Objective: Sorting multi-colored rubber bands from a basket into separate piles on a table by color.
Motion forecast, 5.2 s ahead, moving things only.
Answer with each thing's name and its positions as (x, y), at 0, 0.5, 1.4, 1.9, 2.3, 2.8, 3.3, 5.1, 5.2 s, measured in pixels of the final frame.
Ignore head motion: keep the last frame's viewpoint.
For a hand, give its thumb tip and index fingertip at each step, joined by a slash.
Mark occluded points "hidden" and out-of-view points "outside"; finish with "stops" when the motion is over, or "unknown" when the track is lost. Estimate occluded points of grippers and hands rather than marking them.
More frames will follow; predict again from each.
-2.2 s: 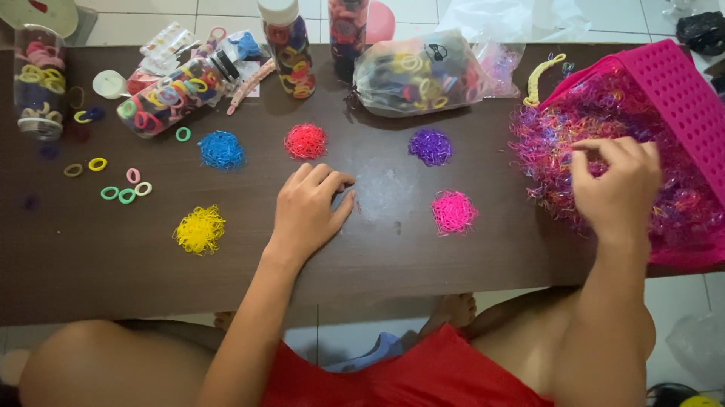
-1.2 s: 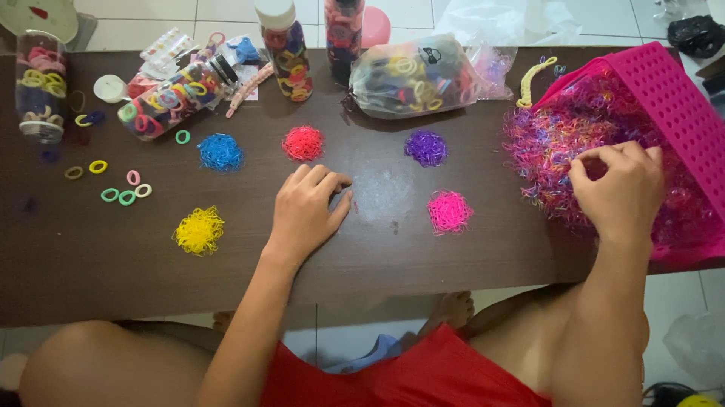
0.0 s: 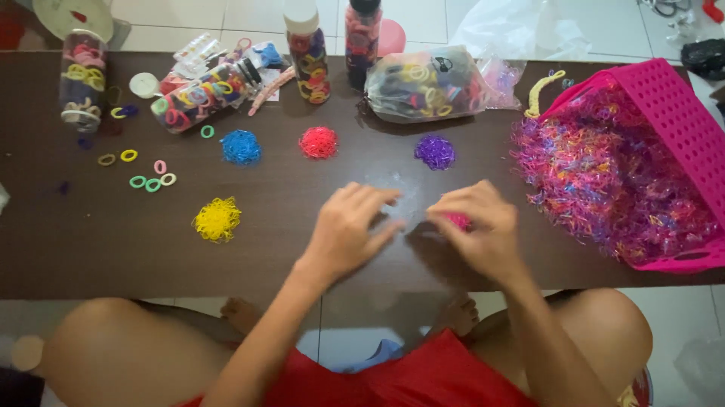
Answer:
left hand: (399, 219)/(400, 198) (399, 240)/(394, 236) (214, 207)/(208, 205) (338, 202)/(330, 195) (343, 199)/(340, 188) (343, 198)/(338, 188) (389, 224)/(387, 220) unknown
right hand: (432, 214)/(433, 214) (404, 236)/(403, 233) (553, 155)/(546, 148) (539, 159)/(537, 151) (532, 155)/(538, 146) (532, 149)/(532, 147) (396, 224)/(396, 224) (540, 168)/(538, 160) (535, 168)/(532, 161)

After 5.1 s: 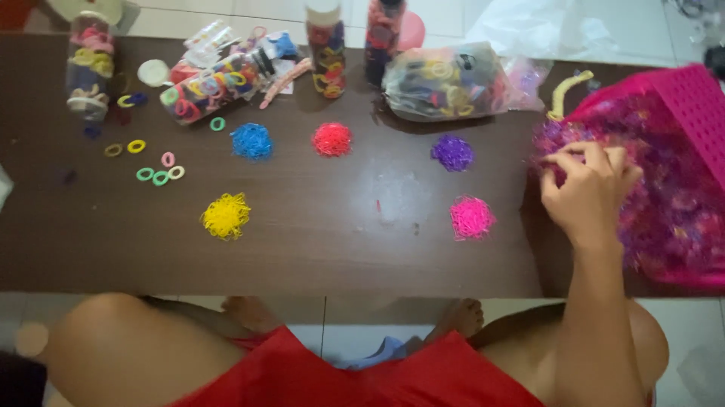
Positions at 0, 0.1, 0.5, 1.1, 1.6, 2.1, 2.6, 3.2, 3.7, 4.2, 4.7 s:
small pinkish-red rubber band: hidden hidden hidden hidden hidden (418, 213) (393, 200) (317, 149) hidden hidden hidden
right hand: (550, 170)/(548, 162) (545, 170)/(541, 162) (530, 172)/(540, 166) (445, 203)/(451, 195) (475, 182)/(475, 181) (429, 212)/(431, 206) (427, 213)/(432, 200) (445, 206)/(449, 197) (443, 204)/(449, 197) (444, 206)/(448, 199) (429, 213)/(430, 199)

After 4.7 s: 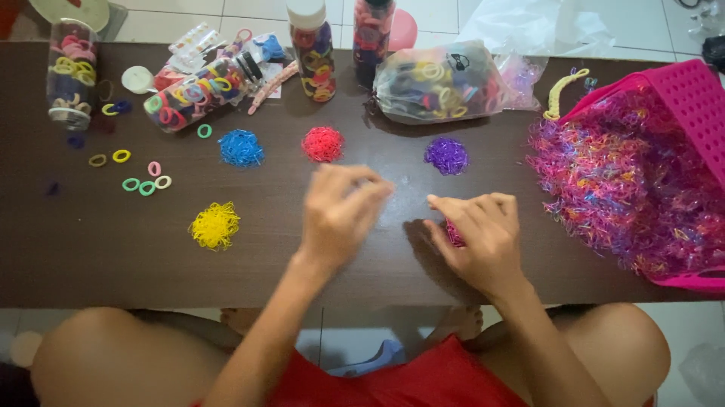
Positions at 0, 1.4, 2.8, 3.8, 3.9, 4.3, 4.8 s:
left hand: (382, 182)/(386, 185) (357, 193)/(356, 166) (324, 155)/(324, 149) unknown
right hand: (428, 215)/(429, 201) (538, 156)/(545, 153) (549, 157)/(552, 155) (465, 155)/(463, 151) (466, 153)/(462, 148) (557, 153)/(549, 146) (542, 170)/(552, 164)

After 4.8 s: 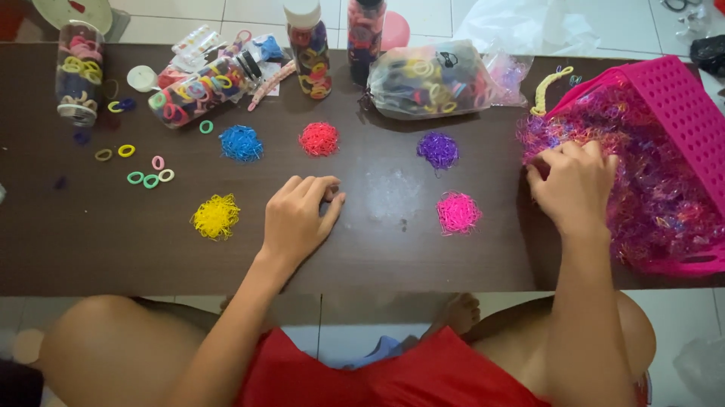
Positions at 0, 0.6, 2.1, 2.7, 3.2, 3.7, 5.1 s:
left hand: (337, 194)/(335, 183) (345, 197)/(339, 184) (342, 196)/(337, 182) (342, 197)/(338, 182) (342, 196)/(338, 182) (391, 229)/(392, 221) (361, 211)/(358, 213)
right hand: (534, 167)/(543, 161) (473, 206)/(467, 202) (537, 144)/(547, 136) (535, 135)/(541, 130) (527, 138)/(529, 135) (397, 227)/(396, 225) (396, 232)/(394, 238)

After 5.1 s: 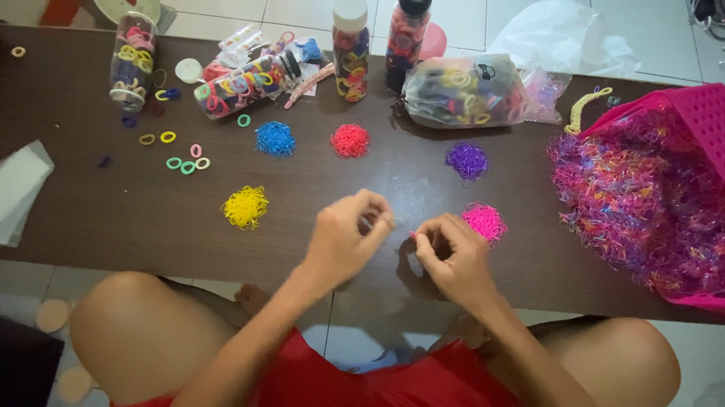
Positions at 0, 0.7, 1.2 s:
small yellow rubber band: (393, 224) (252, 202) (248, 197)
left hand: (389, 213)/(387, 215) (244, 211)/(234, 205) (246, 208)/(232, 198)
right hand: (421, 237)/(419, 242) (612, 159)/(615, 161) (554, 162)/(565, 152)

